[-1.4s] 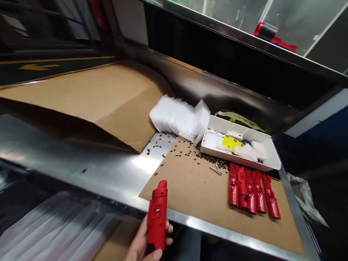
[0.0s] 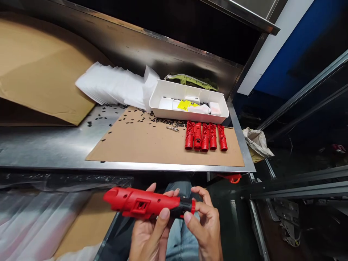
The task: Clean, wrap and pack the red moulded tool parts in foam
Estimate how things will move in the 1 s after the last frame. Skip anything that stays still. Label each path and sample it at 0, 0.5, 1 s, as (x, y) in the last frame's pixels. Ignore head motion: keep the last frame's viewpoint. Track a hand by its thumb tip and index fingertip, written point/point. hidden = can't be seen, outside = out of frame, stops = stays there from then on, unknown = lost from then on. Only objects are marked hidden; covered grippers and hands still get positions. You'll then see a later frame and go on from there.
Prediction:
red moulded tool housing with black grip: (150, 204) (153, 205) (129, 224)
left hand: (168, 202)/(152, 186) (173, 205)/(160, 193) unknown
right hand: (184, 214)/(179, 214) (187, 212)/(180, 205) (185, 221)/(179, 210)

